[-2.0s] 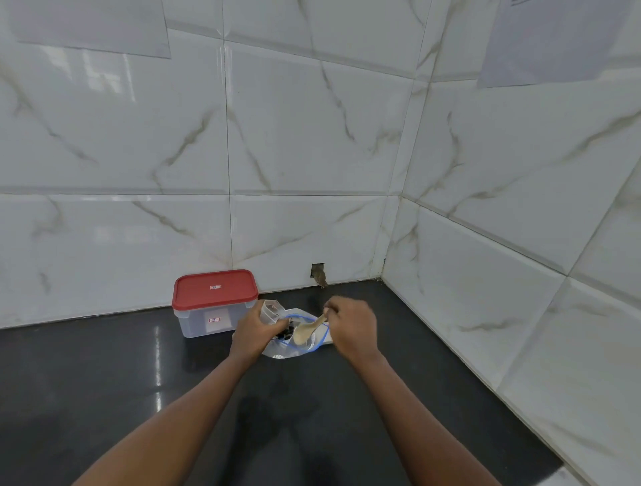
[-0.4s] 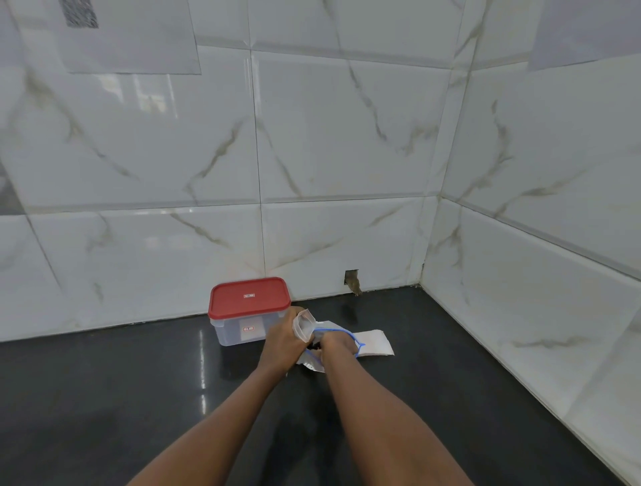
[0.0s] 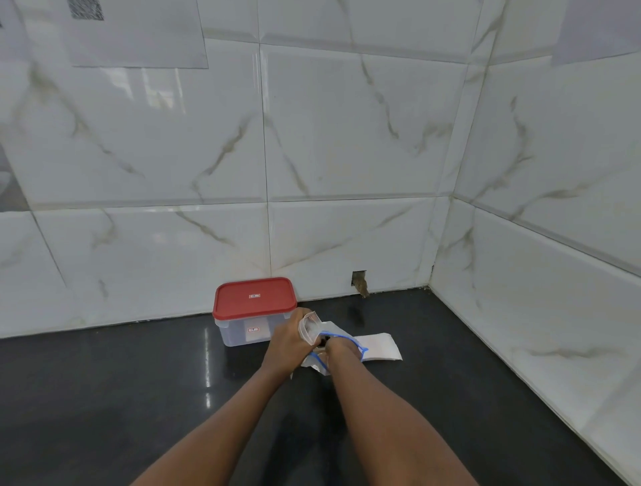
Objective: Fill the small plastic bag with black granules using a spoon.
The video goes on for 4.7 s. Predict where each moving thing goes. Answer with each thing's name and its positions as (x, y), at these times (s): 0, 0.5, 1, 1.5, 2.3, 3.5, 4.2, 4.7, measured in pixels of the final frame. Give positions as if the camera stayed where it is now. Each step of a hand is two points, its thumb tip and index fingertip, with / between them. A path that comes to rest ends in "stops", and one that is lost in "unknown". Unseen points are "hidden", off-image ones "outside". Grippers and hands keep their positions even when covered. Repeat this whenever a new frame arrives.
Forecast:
wooden spoon: hidden hidden hidden (329, 333) hidden hidden (342, 338) (361, 311)
small clear plastic bag with granules: (309, 329) (309, 321) (311, 319) (317, 315) (315, 315) (315, 314) (310, 316) (311, 320)
left hand: (323, 333)/(313, 315) (320, 326)/(310, 307) (320, 325)/(312, 305) (324, 322)/(318, 302) (323, 322)/(319, 304) (319, 323)/(317, 303) (319, 328)/(310, 306) (327, 334)/(311, 308)

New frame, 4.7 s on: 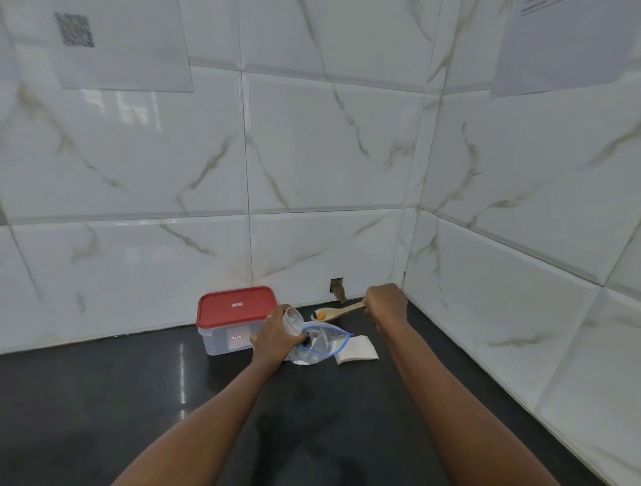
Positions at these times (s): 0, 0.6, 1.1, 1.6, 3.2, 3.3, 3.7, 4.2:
wooden spoon: (339, 312) (302, 314) (328, 343) hidden hidden (305, 346) (315, 346) (342, 345)
small clear plastic bag with granules: (292, 323) (292, 327) (291, 330) (283, 340) (293, 331) (294, 330) (305, 323) (309, 326)
large bag with blue zipper: (317, 343) (312, 349) (313, 347) (303, 354) (311, 352) (312, 352) (315, 348) (327, 348)
left hand: (308, 335)/(292, 312) (307, 332)/(287, 311) (303, 336)/(294, 322) (291, 342)/(290, 331) (299, 338)/(300, 320) (299, 334)/(300, 318) (310, 325)/(306, 312) (314, 327)/(308, 314)
right hand: (368, 297)/(363, 301) (327, 314)/(317, 312) (338, 351)/(342, 356) (324, 347)/(319, 343) unknown

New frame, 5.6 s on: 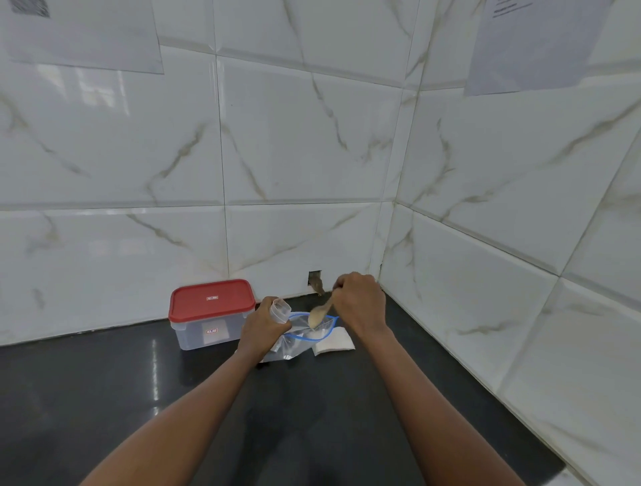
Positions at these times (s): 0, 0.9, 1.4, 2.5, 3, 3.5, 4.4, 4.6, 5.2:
wooden spoon: (322, 312) hidden hidden hidden hidden hidden (290, 326) (292, 334) (318, 318)
small clear plastic bag with granules: (279, 312) (274, 324) (280, 324) (286, 320) (282, 328) (277, 323) (269, 308) (273, 312) (267, 305)
large bag with blue zipper: (298, 336) (292, 335) (295, 339) (293, 337) (291, 343) (290, 337) (284, 334) (288, 338) (292, 334)
left hand: (289, 324)/(281, 304) (276, 323)/(274, 320) (283, 317)/(279, 316) (293, 320)/(288, 311) (290, 327)/(286, 319) (285, 321)/(278, 313) (274, 310)/(270, 300) (278, 313)/(273, 302) (285, 312)/(265, 290)
right hand: (344, 292)/(336, 290) (288, 337)/(290, 333) (312, 331)/(311, 329) (297, 328)/(302, 331) unknown

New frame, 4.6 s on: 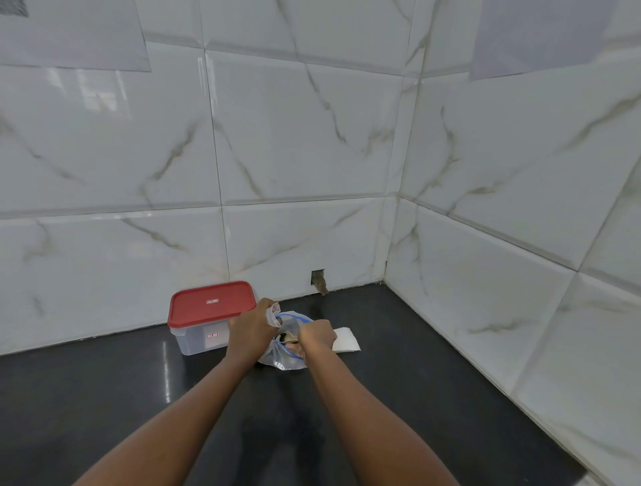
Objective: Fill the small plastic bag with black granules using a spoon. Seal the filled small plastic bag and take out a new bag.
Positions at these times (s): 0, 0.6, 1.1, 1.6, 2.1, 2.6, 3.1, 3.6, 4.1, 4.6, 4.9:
wooden spoon: (291, 339) (318, 322) (304, 298) (297, 301) (284, 305) (319, 317) (314, 343) (310, 366) (322, 377) stops
small clear plastic bag with granules: (272, 316) (266, 308) (279, 310) (278, 313) (276, 312) (278, 314) (281, 327) (289, 343) (305, 322) (337, 322) (350, 323)
large bag with blue zipper: (287, 343) (293, 339) (299, 340) (298, 341) (295, 342) (298, 341) (293, 349) (295, 363) (307, 377) stops
left hand: (278, 316)/(273, 305) (286, 315)/(265, 293) (297, 321)/(280, 297) (297, 324)/(282, 302) (295, 323)/(282, 302) (296, 323)/(285, 307) (296, 336)/(289, 320) (310, 353)/(298, 331) (307, 299)/(311, 304) (333, 302)/(329, 297) (331, 301)/(333, 299)
right hand: (306, 331)/(307, 327) (347, 315)/(338, 318) (335, 292)/(329, 291) (325, 283)/(325, 287) (300, 293)/(305, 306) (334, 295)/(330, 301) (313, 339)/(310, 339) (326, 358)/(327, 351) (340, 314)/(337, 328) (344, 302)/(343, 297) (358, 305)/(357, 301)

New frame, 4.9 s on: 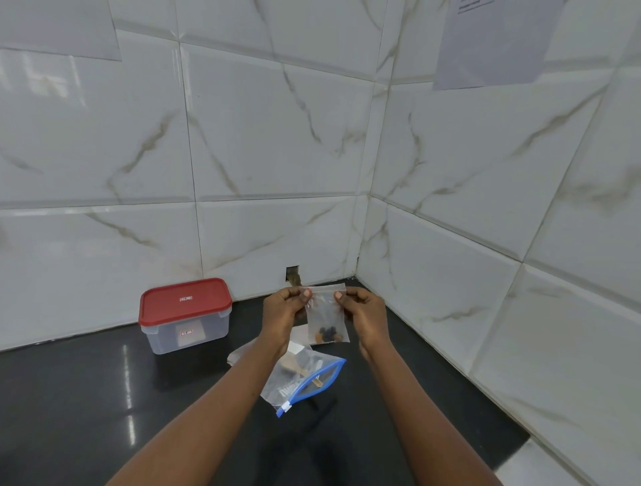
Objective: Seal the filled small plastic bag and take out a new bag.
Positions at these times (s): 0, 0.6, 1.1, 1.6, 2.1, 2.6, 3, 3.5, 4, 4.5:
small clear plastic bag with granules: (327, 314) (328, 325) (336, 335) (362, 353) (391, 353) (385, 371) (382, 369) (384, 368) (378, 373) (378, 373)
left hand: (308, 294)/(310, 292) (311, 297)/(314, 297) (333, 313)/(333, 309) (364, 328)/(363, 331) (387, 328)/(390, 333) (383, 348)/(387, 350) (383, 343)/(377, 348) (369, 340)/(375, 345) (359, 336)/(361, 339) (305, 342)/(292, 326)
right hand: (334, 296)/(333, 292) (346, 309)/(343, 306) (347, 318)/(343, 314) (371, 337)/(369, 335) (402, 341)/(401, 338) (392, 357)/(390, 352) (395, 361)/(389, 353) (403, 356)/(400, 354) (400, 349)/(399, 352) (317, 333)/(330, 333)

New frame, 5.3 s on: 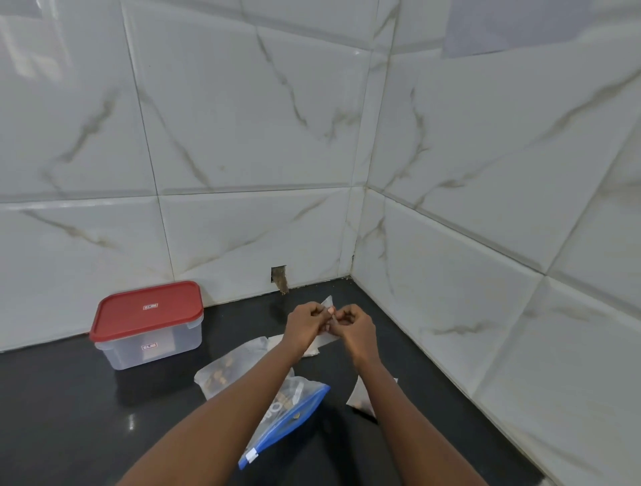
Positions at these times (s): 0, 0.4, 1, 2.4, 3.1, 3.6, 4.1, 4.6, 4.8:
large bag with blue zipper: (265, 398) (265, 398) (265, 398) (265, 398) (265, 398) (265, 398) (265, 398) (248, 401) (247, 390)
small empty clear plastic bag: (325, 320) (328, 318) (335, 318) (342, 339) (336, 360) (341, 358) (328, 365) (305, 382) (291, 372)
left hand: (331, 309)/(330, 321) (334, 303)/(336, 315) (337, 308)/(339, 314) (341, 328)/(339, 336) (343, 343)/(341, 325) (352, 391)/(356, 337) (343, 394)/(340, 359) (307, 418)/(303, 357) (289, 391)/(289, 344)
right hand: (326, 325)/(333, 321) (333, 323)/(334, 316) (343, 319)/(352, 310) (351, 338)/(342, 334) (354, 346)/(345, 345) (333, 363)/(331, 361) (335, 374)/(320, 369) (319, 411)/(307, 411) (303, 397)/(293, 384)

